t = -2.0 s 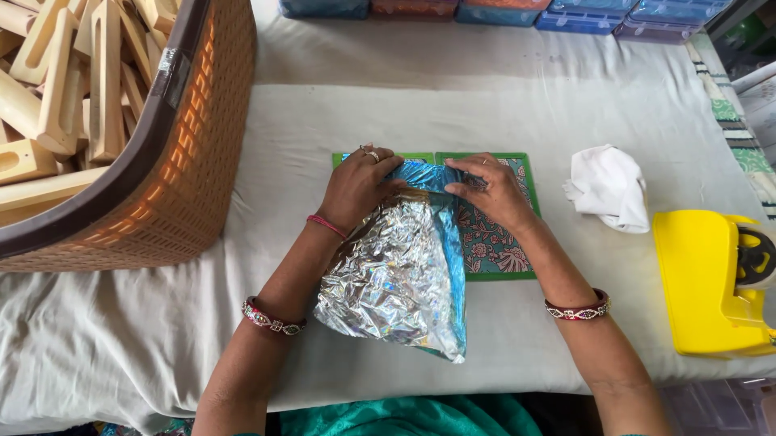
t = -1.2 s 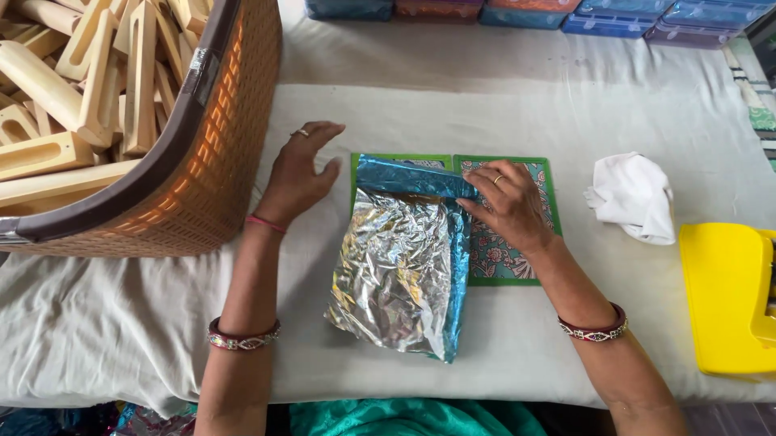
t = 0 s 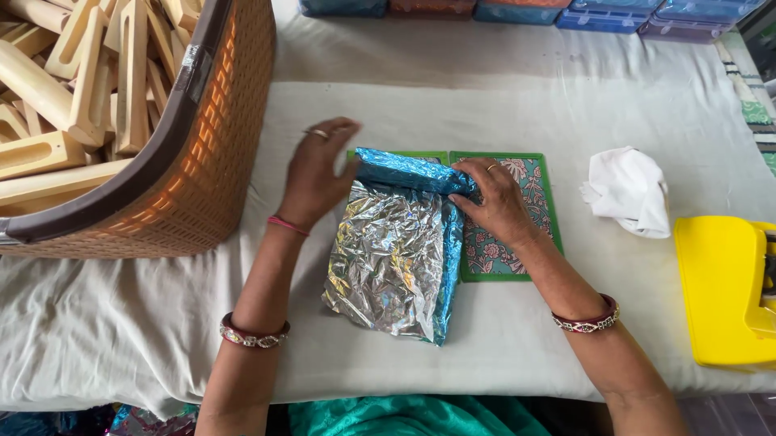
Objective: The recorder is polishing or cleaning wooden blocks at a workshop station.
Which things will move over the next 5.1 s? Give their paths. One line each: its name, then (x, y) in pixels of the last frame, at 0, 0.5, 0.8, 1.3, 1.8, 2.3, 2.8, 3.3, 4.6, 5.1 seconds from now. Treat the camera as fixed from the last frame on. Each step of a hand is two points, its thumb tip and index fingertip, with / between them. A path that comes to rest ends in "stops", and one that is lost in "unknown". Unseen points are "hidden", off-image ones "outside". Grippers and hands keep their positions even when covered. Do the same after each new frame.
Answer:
block in blue and silver foil wrap: (404, 224) (409, 222) (411, 220) (411, 219) (414, 219) (415, 215) (417, 214) (423, 212) (425, 204) (425, 204)
left hand: (358, 161)/(359, 127) (378, 180)/(388, 154) (379, 182)/(389, 155) (338, 174)/(328, 134) (383, 194)/(385, 163) (382, 196)/(375, 162) (338, 182)/(344, 145) (385, 195)/(387, 166) (391, 197)/(393, 160) (386, 196)/(392, 168)
right hand: (451, 199)/(456, 167) (470, 174)/(468, 158) (459, 191)/(459, 170) (453, 205)/(455, 172) (455, 201)/(460, 172) (454, 196)/(456, 171) (454, 200)/(461, 169) (455, 202)/(461, 176) (462, 201)/(465, 169) (465, 198)/(465, 171)

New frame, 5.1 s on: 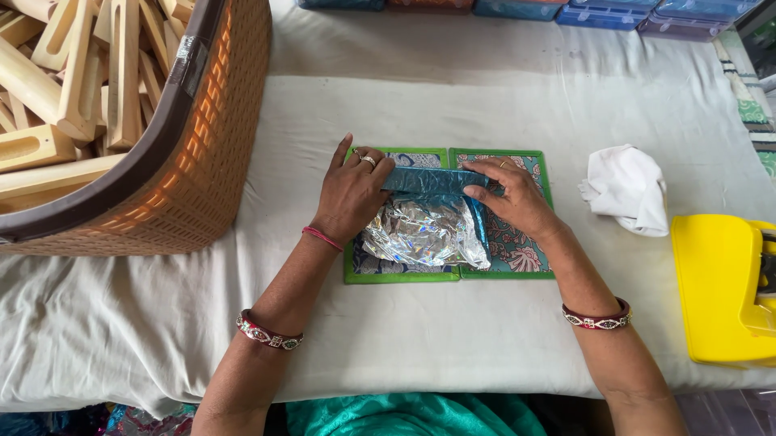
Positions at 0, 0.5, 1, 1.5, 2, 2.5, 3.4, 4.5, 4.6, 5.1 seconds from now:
left hand: (384, 193)/(391, 165) (326, 164)/(330, 132) (392, 193)/(395, 164) (368, 182)/(371, 154) (403, 192)/(402, 159) (396, 198)/(402, 167) (401, 191)/(397, 155) (431, 209)/(437, 161) (456, 233)/(460, 184) (420, 206)/(410, 160)
right hand: (464, 195)/(464, 168) (463, 205)/(459, 170) (461, 203)/(468, 171) (463, 199)/(462, 173) (462, 204)/(466, 173) (468, 194)/(466, 173) (462, 205)/(466, 177) (455, 217)/(455, 182) (462, 213)/(460, 177) (456, 218)/(457, 181)

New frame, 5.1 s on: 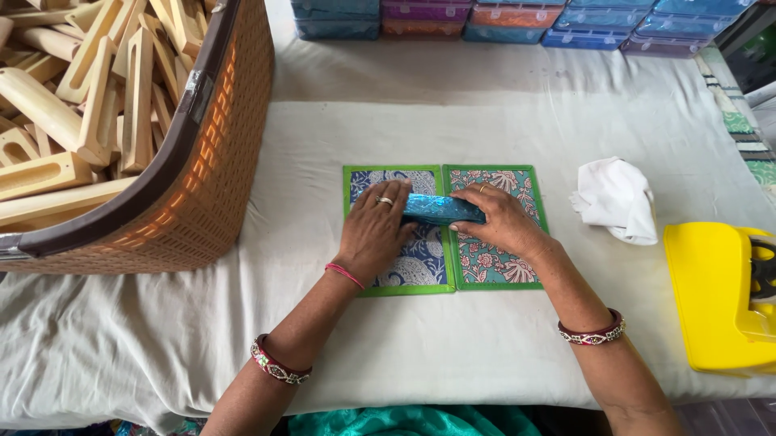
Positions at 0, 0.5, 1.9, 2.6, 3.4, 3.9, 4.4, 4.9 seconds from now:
block in blue and silver foil wrap: (424, 208) (426, 207) (429, 94) stops
white cloth: (615, 199) (615, 199) (615, 199) (615, 199) (576, 197) (567, 177) (560, 161) (548, 159)
left hand: (416, 223)/(405, 179) (403, 219)/(398, 179) (363, 195)/(349, 166) (363, 195)/(350, 166) (346, 274)/(338, 241) outside (27, 66)/(1, 64) (115, 59)/(81, 87)
right hand: (451, 233)/(452, 197) (456, 233)/(455, 186) (460, 108)/(458, 80) (545, 171)/(560, 134) (572, 180)/(573, 162) unknown

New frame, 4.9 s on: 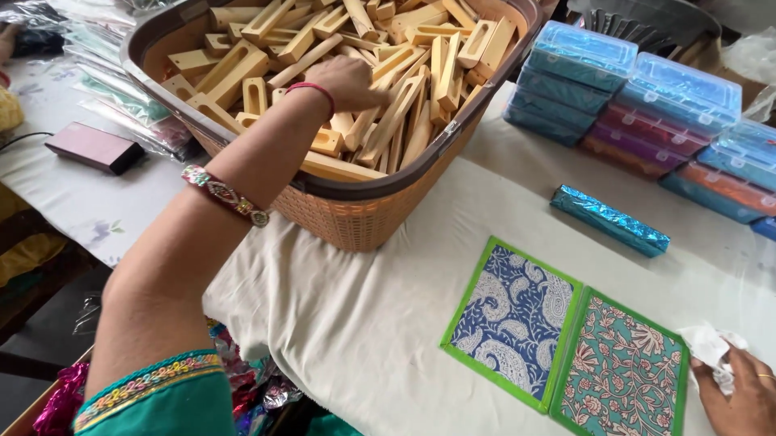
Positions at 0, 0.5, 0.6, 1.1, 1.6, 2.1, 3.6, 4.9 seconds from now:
white cloth: (712, 351) (711, 350) (713, 350) (707, 347) (722, 354) (737, 356) (576, 329) (577, 316)
slotted wooden block: (330, 111) (330, 111) (330, 111) (324, 126) (308, 92) (566, 149) (589, 312) (600, 318)
slotted wooden block: hidden hidden (333, 43) (341, 76) (321, 54) (592, 132) (756, 387) (756, 387)
left hand: (391, 97)/(357, 104) (325, 47)/(313, 17) (332, 65)/(315, 39) (359, 121)/(323, 56) (315, 88)/(300, 66) (515, 173)/(562, 124) (551, 297)/(571, 313) (566, 338)/(570, 322)
right hand: (696, 365)/(717, 346) (696, 360)/(716, 347) (697, 359)/(716, 348) (689, 366)/(723, 354) (697, 369)/(728, 348) (713, 372)/(742, 346) (569, 341)/(575, 300) (579, 335)/(591, 303)

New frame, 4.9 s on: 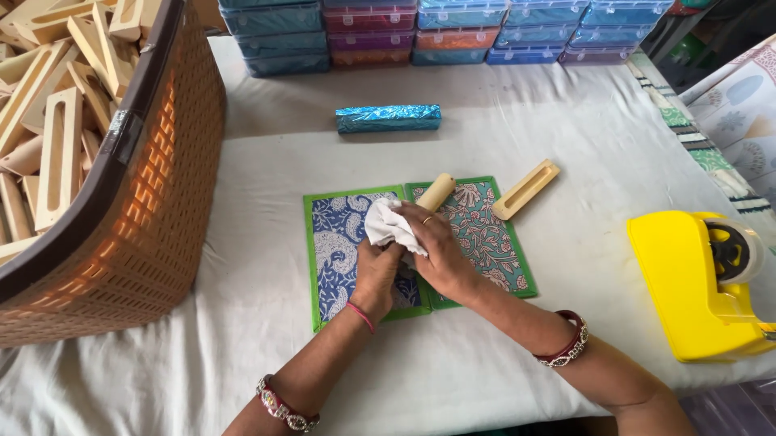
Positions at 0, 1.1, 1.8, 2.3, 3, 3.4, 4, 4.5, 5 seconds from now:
white cloth: (393, 225) (423, 202) (423, 209) (395, 221) (433, 207) (430, 210) (454, 209) (428, 221) (431, 204)
left hand: (407, 243)/(406, 226) (368, 221)/(389, 211) (370, 213)/(385, 212) (376, 219)/(387, 211) (385, 214)/(390, 202) (389, 208)/(391, 198) (404, 227)/(395, 201) stops
right hand: (413, 234)/(403, 203) (428, 211)/(426, 188) (424, 219)/(424, 180) (405, 248)/(401, 198) (430, 225)/(434, 185) (428, 229)/(433, 192) (452, 219)/(451, 190) (439, 231)/(430, 203) (438, 233)/(423, 192)

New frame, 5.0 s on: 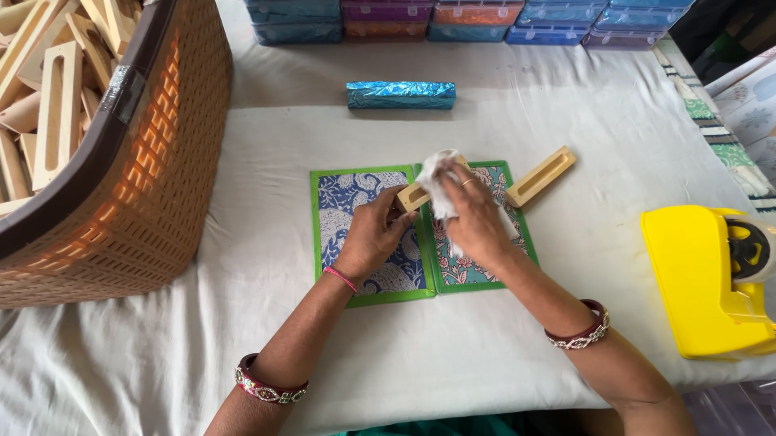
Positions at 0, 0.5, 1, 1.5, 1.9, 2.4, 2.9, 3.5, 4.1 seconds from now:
white cloth: (441, 188) (460, 181) (421, 220) (448, 201) (414, 222) (424, 197) (450, 180) (406, 235) (469, 193)
slotted wooden block: (432, 183) (431, 185) (430, 187) (426, 188) (415, 193) (415, 192) (418, 184) (409, 183) (430, 218)
left hand: (413, 215)/(405, 188) (408, 218)/(403, 196) (400, 222)/(404, 193) (405, 208)/(409, 200) (391, 199)/(403, 195) (392, 192)/(409, 205) (396, 191)/(410, 189) (379, 188)/(399, 187) (403, 199)/(413, 204)
right hand: (446, 218)/(434, 175) (466, 202)/(452, 177) (432, 232)/(416, 212) (451, 224)/(440, 193) (426, 236)/(411, 219) (430, 226)/(413, 195) (452, 207)/(440, 178) (414, 246)/(399, 233) (466, 187)/(462, 175)

